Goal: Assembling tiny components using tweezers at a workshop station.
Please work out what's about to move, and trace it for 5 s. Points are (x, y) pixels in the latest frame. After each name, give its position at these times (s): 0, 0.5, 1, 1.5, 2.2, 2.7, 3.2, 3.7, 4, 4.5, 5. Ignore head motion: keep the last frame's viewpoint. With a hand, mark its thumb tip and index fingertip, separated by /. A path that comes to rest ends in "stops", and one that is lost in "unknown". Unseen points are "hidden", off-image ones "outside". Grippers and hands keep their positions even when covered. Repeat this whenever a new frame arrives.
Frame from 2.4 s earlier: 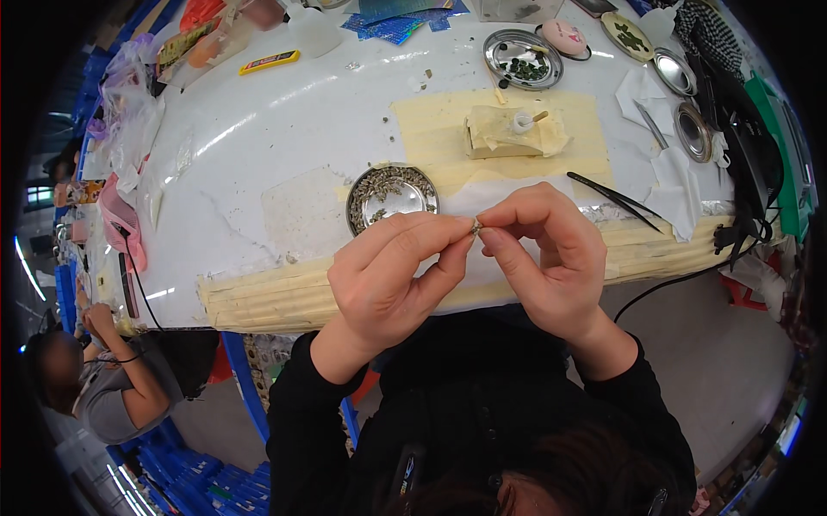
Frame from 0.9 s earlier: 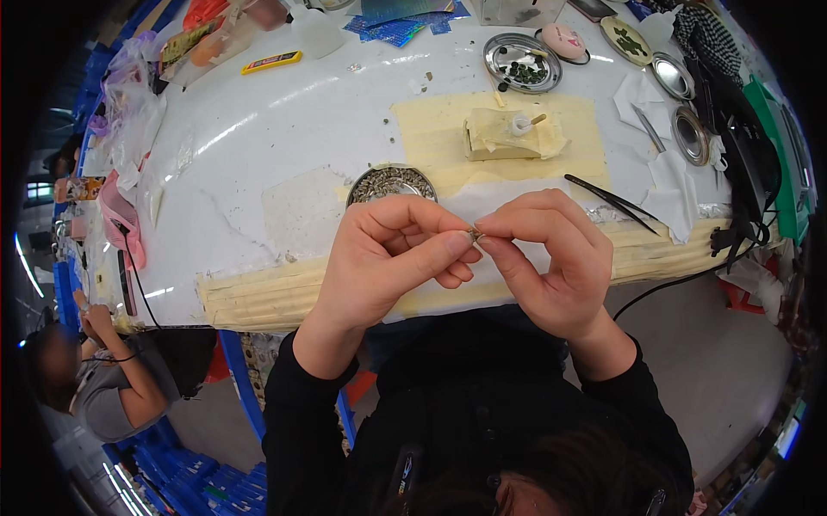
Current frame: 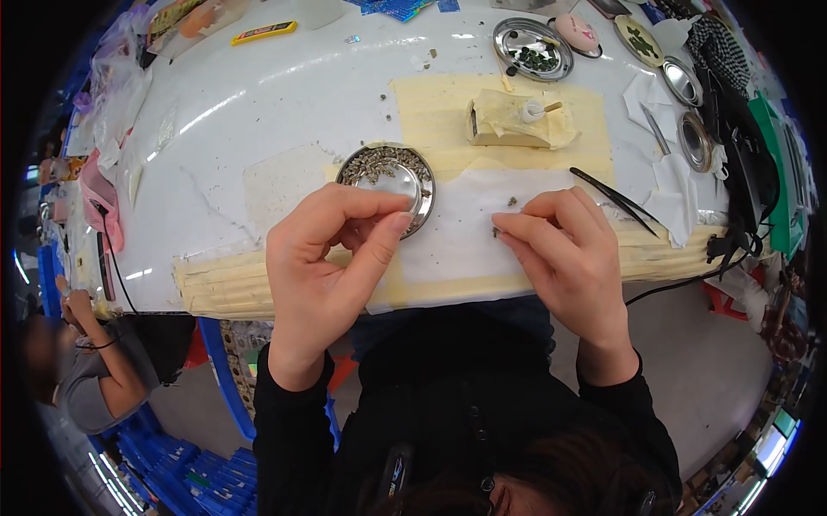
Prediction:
tiny metal component: (496, 231) (502, 243) (503, 265) (497, 250) (488, 237) (492, 216) stops
tiny metal component: (512, 201) (512, 201) (512, 201) (512, 201) (512, 201) (505, 216) (497, 231) (496, 236) (493, 234) (518, 202) (516, 200)
left hand: (397, 221)/(397, 204) (483, 270)/(486, 249) (486, 277)/(491, 263) (473, 267)/(481, 251) (450, 247)/(459, 225) (440, 239)/(446, 218) (488, 245)/(484, 222) (475, 246)/(480, 230) (478, 243)/(483, 227) (370, 206)/(360, 188) (377, 218)/(372, 205)
right hand: (519, 236)/(511, 219) (511, 258)/(512, 235) (502, 270)/(504, 248) (502, 258)/(505, 236) (504, 245)/(498, 225) (523, 205)/(532, 202) (504, 230)/(517, 227) (504, 236)/(509, 234) (505, 236)/(510, 234) (540, 201)/(547, 199) (535, 208)/(534, 198)

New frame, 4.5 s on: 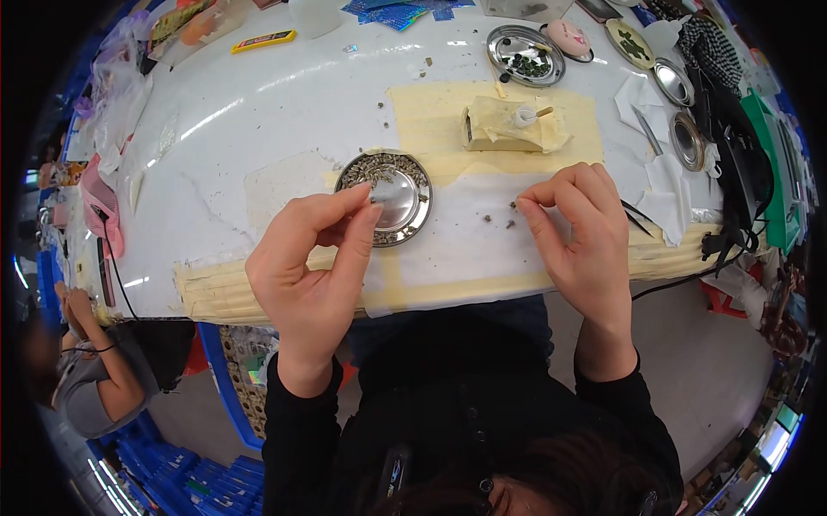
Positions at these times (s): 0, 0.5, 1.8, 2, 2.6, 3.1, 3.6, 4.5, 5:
glue applicator needle with tan handle: (544, 111) (544, 111) (544, 111) (544, 111) (544, 111) (544, 111) (567, 129) (551, 192) (549, 192)
tiny metal component: (513, 205) (511, 204) (481, 227) (491, 237) (494, 248) (481, 223) (474, 211) (480, 215) (480, 216)
left hand: (369, 211)/(360, 193) (375, 222)/(371, 209) (466, 235)/(466, 218) (470, 244)/(476, 227) (474, 251)/(479, 235) (462, 229)/(468, 213) (456, 220)/(458, 205) (462, 226)/(466, 207) unknown
right hand: (534, 204)/(541, 202) (530, 210)/(528, 200) (503, 254)/(498, 226) (495, 247)/(499, 236) (502, 243)/(500, 245) (566, 155)/(571, 143) (565, 137)/(575, 129) (557, 189)/(536, 179) unknown

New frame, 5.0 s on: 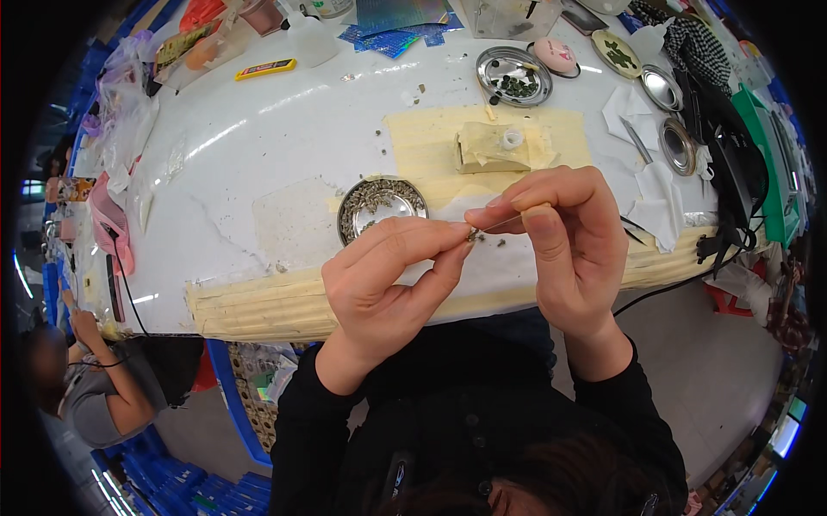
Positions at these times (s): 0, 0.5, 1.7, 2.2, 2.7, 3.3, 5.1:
glue applicator needle with tan handle: (533, 211) (531, 211) (529, 134) (529, 134) (529, 134) (529, 134) (524, 216)

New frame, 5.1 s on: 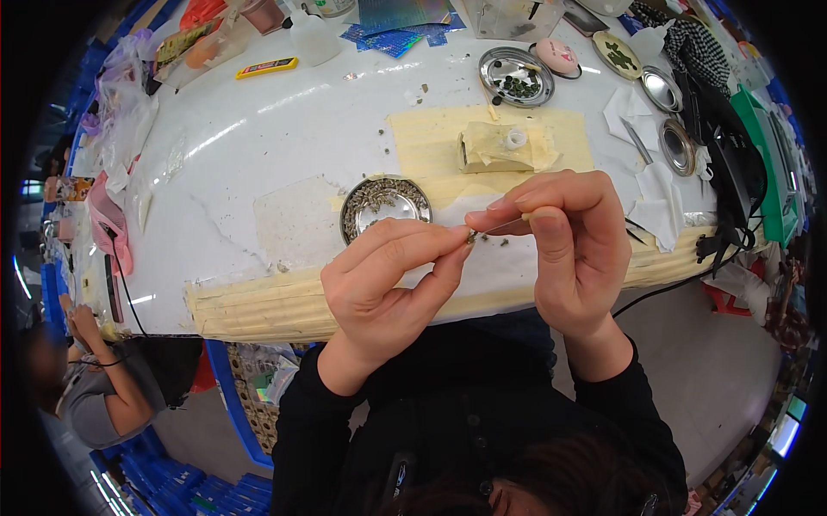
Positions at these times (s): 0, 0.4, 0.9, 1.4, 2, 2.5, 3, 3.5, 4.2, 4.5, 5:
glue applicator needle with tan handle: (530, 215) (539, 211) (533, 134) stops
tiny metal component: hidden (470, 238) (456, 232) (459, 235) (465, 236) (471, 239) (470, 237) (473, 239) (470, 237) (470, 244) (472, 257)
right hand: (540, 209)/(524, 202) (559, 195)/(545, 188) (537, 134)/(545, 119) (467, 246)/(469, 223) (474, 237)/(474, 226) (485, 235)/(476, 236) (484, 237)/(482, 231) (485, 241)/(491, 236) (481, 243)/(489, 236) (483, 249)/(490, 242) (484, 249)/(473, 255)

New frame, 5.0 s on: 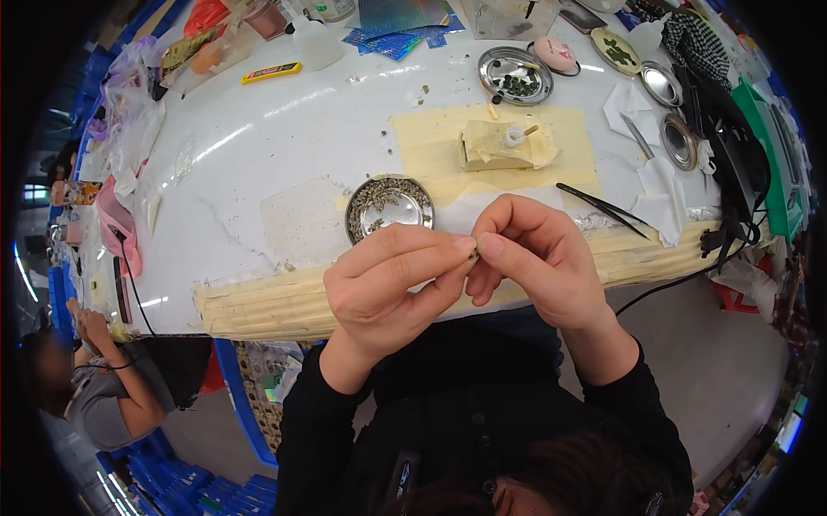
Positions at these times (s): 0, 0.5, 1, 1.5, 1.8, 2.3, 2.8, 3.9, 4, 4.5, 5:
tiny metal component: (474, 252) (478, 247) (479, 247) (478, 247) (477, 246) (479, 244) (479, 246) (481, 236) (482, 236) (470, 238) (477, 232)
right hand: (486, 243)/(476, 250) (486, 246)/(486, 242) (484, 246)/(487, 241) (485, 249)/(489, 243) (486, 247)/(490, 242) (484, 244)/(488, 239) (489, 241)/(484, 239) (491, 234)/(484, 230) stops

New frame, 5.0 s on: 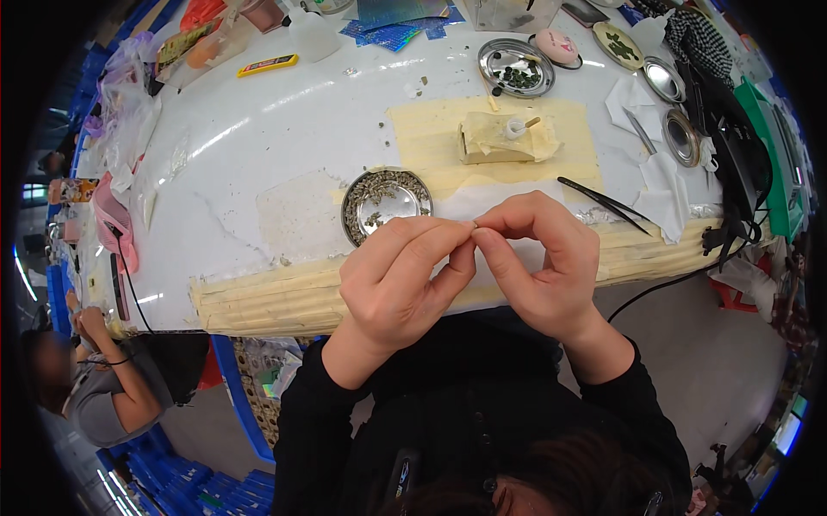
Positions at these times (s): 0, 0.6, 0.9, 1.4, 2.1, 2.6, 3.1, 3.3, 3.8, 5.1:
tiny metal component: (476, 226) (478, 230) (477, 235) (480, 240) (476, 228) (485, 244) (481, 238) (479, 240) (476, 234) (480, 240)
left hand: (457, 233)/(461, 222) (460, 234)/(459, 224) (461, 241)/(462, 225) (462, 245)/(465, 228) (458, 236)/(461, 223) (469, 248)/(473, 234) (464, 245)/(467, 228) (462, 242)/(466, 227) (455, 236)/(461, 223) (467, 240)/(468, 226)

